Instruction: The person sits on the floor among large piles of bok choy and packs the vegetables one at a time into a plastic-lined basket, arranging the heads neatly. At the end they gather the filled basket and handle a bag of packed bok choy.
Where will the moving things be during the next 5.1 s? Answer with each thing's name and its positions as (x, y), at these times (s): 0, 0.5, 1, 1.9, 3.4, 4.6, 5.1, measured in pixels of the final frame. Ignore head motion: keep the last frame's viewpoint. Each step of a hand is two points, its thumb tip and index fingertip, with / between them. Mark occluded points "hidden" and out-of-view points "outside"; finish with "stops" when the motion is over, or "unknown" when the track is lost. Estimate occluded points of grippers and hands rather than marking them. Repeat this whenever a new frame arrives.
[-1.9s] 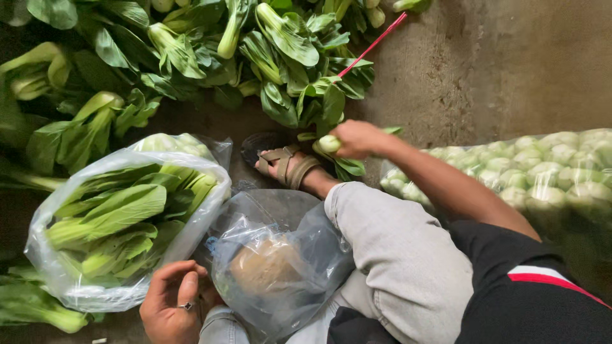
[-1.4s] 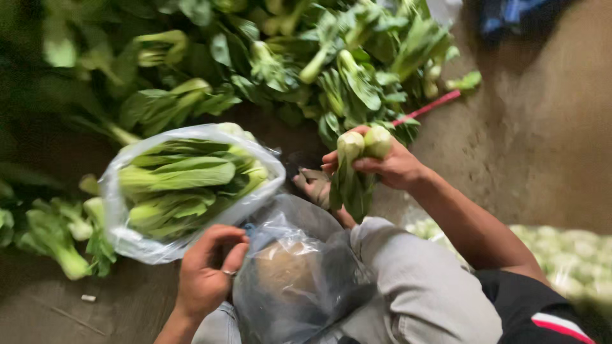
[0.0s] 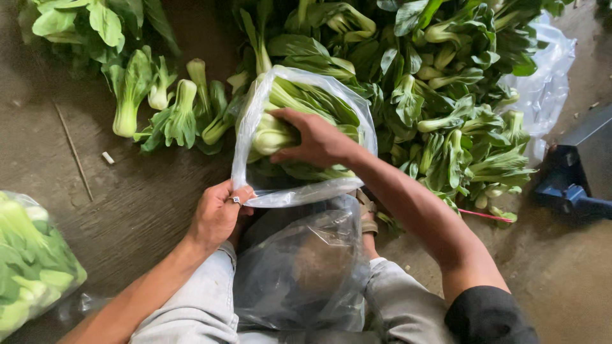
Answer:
open clear plastic bag of bok choy: (304, 139) (305, 135) (298, 142) (290, 143) (288, 142) (298, 143) (291, 140)
pair of bok choy heads: (277, 137) (279, 146) (276, 149) (284, 160) (266, 159) (275, 146) (275, 146)
left hand: (248, 190)/(255, 196) (256, 180)/(258, 190) (251, 185)/(255, 195) (226, 98)/(226, 104) (227, 182)/(227, 186) (290, 157)/(298, 131) (315, 153)/(320, 121)
right hand: (276, 162)/(271, 113) (264, 177)/(261, 120) (261, 166)/(245, 143) (295, 188)/(287, 168) (275, 179)/(266, 163) (352, 127)/(359, 112) (353, 108)/(357, 102)

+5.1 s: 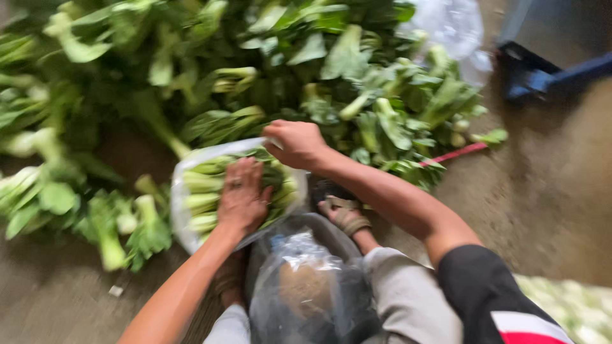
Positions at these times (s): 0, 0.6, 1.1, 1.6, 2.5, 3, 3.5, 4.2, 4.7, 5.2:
open clear plastic bag of bok choy: (239, 194) (224, 202) (230, 201) (235, 196) stops
bunch of bok choy heads: hidden (458, 99) (443, 103) (302, 125) (220, 192) (112, 104) (124, 174) (135, 208) (158, 207) (206, 181)
small bok choy heads: hidden hidden hidden hidden hidden hidden hidden (447, 99) (373, 89) (381, 117)
left hand: (270, 190)/(258, 163) (264, 202)/(253, 175) (266, 198)/(255, 172) (288, 190)/(272, 159) (227, 224)/(180, 158) (88, 198)/(67, 144) (68, 162)/(95, 139) (99, 188)/(114, 162) (156, 181)/(136, 164) (245, 190)/(212, 154)
right hand: (269, 140)/(269, 133) (331, 79)/(329, 76) (419, 113)/(431, 119) (350, 175)/(349, 153) unknown

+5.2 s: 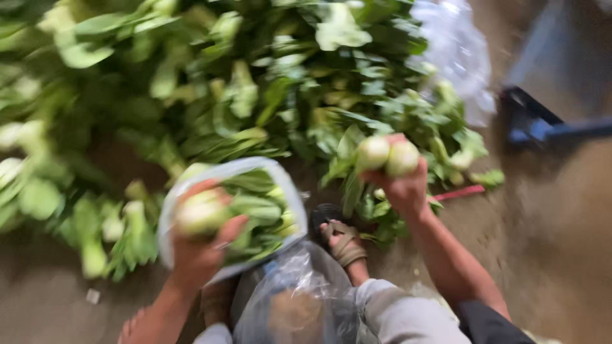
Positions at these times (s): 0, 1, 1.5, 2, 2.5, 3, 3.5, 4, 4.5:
bunch of bok choy heads: (206, 215) (277, 259) (248, 263) (280, 264) (248, 250) (206, 250) (201, 246) (202, 246) (207, 247)
small bok choy heads: (384, 161) (310, 257) (353, 208) (300, 240) (269, 224) (218, 222) (217, 219) (223, 222) (222, 223)
bok choy head: hidden hidden hidden hidden hidden hidden hidden (347, 33) (400, 132)
left hand: (243, 223)/(213, 184) (275, 277)/(274, 220) (274, 270)/(265, 239) (301, 271)/(275, 233) (273, 250)/(261, 224) (221, 250)/(205, 221) (219, 249)/(199, 217) (223, 254)/(205, 220) (225, 255)/(206, 221)
right hand: (362, 173)/(376, 146) (276, 271)/(279, 238) (320, 236)/(325, 188) (300, 278)/(267, 211) (300, 264)/(268, 192) (362, 150)/(363, 147) (342, 81)/(316, 41) (345, 82)/(328, 62) (441, 149)/(438, 116)

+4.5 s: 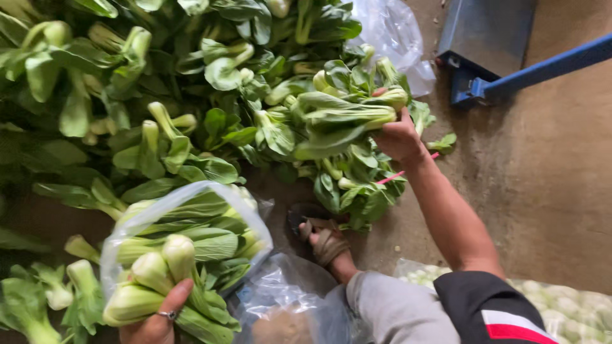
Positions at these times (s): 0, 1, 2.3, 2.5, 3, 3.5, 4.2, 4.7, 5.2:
bunch of bok choy heads: (167, 287) (184, 296) (222, 248) (222, 250) (207, 252) (178, 268) (229, 277) (105, 322) (223, 249)
small bok choy heads: (179, 255) (197, 266) hidden hidden hidden hidden hidden hidden hidden
bok choy head: (344, 117) (363, 156) (263, 208) (259, 212) (248, 219) (258, 205) (245, 220) (172, 280) hidden
left hand: (190, 289)/(159, 258) (204, 285)/(182, 255) (235, 257)/(204, 235) (252, 276)/(175, 237) (245, 267)/(242, 243) (219, 271)/(208, 252) (256, 271)/(209, 259) (149, 330)/(138, 295) (206, 259)/(218, 227)
right hand: (386, 125)/(377, 93) (361, 152)/(364, 151) (239, 230)/(236, 214) (233, 229)/(228, 217) (240, 236)/(225, 217) (250, 211)/(250, 176) (258, 257)/(248, 179) (251, 191)/(251, 164) (237, 188)/(234, 176)

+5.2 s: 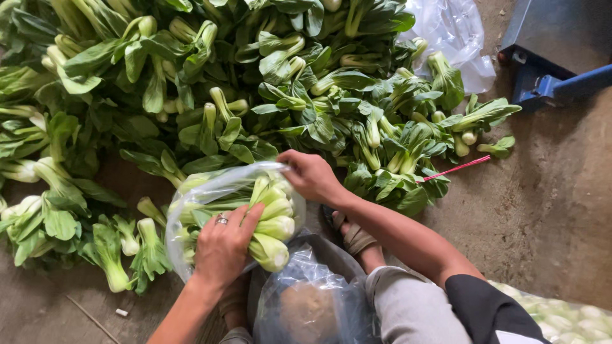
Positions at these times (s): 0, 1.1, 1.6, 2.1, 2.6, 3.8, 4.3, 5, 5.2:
open clear plastic bag of bok choy: (234, 220) (230, 214) (243, 220) (242, 218) (243, 209) (230, 194) (229, 195) (243, 209) (240, 203)
bunch of bok choy heads: (263, 222) (257, 196) (271, 207) (271, 203) (264, 199) (249, 175) (243, 174) (252, 207) (252, 207)
left hand: (247, 229)/(260, 202) (280, 241)/(265, 174) (294, 225)/(287, 193) (280, 204)/(263, 179) (270, 203)/(248, 170) (275, 185)/(257, 153) (275, 199)/(257, 157) (190, 191)/(178, 173) (175, 171)/(168, 170)
right hand: (280, 170)/(278, 159) (286, 198)/(286, 183) (306, 210)/(298, 191) (261, 166)/(249, 145) (255, 151)/(261, 147) (282, 190)/(277, 159) (281, 194)/(276, 157) (341, 195)/(336, 175) (329, 217)/(320, 199)

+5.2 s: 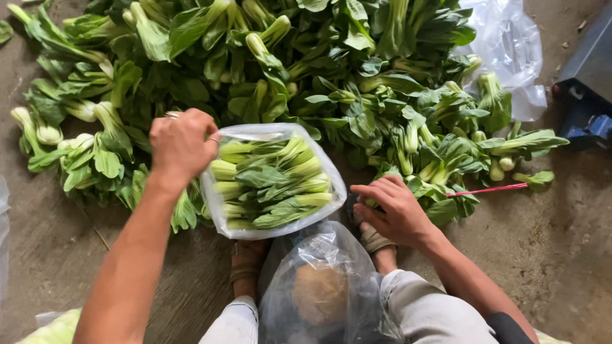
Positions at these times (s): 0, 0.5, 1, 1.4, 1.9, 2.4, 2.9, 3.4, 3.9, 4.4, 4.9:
open clear plastic bag of bok choy: (272, 180) (269, 187) (255, 181) (258, 185) (270, 182) stops
bunch of bok choy heads: hidden hidden hidden (398, 21) (398, 21) outside (343, 2) (263, 269) (226, 265) (256, 248) (291, 241)
bok choy head: hidden hidden hidden hidden hidden hidden hidden (497, 159) (465, 154) (482, 113) (307, 203)
left hand: (220, 137)/(214, 135) (212, 155)/(207, 141) (281, 206)/(280, 173) (279, 194)/(281, 169) (267, 184)/(271, 168) (207, 154)/(221, 158) (248, 163)/(229, 130) (215, 256)/(220, 177) (195, 239)/(214, 200) (243, 257)/(246, 196) (290, 268)/(288, 183)
right hand: (358, 208)/(354, 188) (369, 231)/(367, 211) (418, 195)/(411, 184) (395, 163)/(407, 144) (386, 56)/(397, 48) outside (332, 15)/outside (352, 271)/(335, 249) (427, 132)/(430, 127) (477, 121)/(487, 118) (315, 215)/(308, 176)

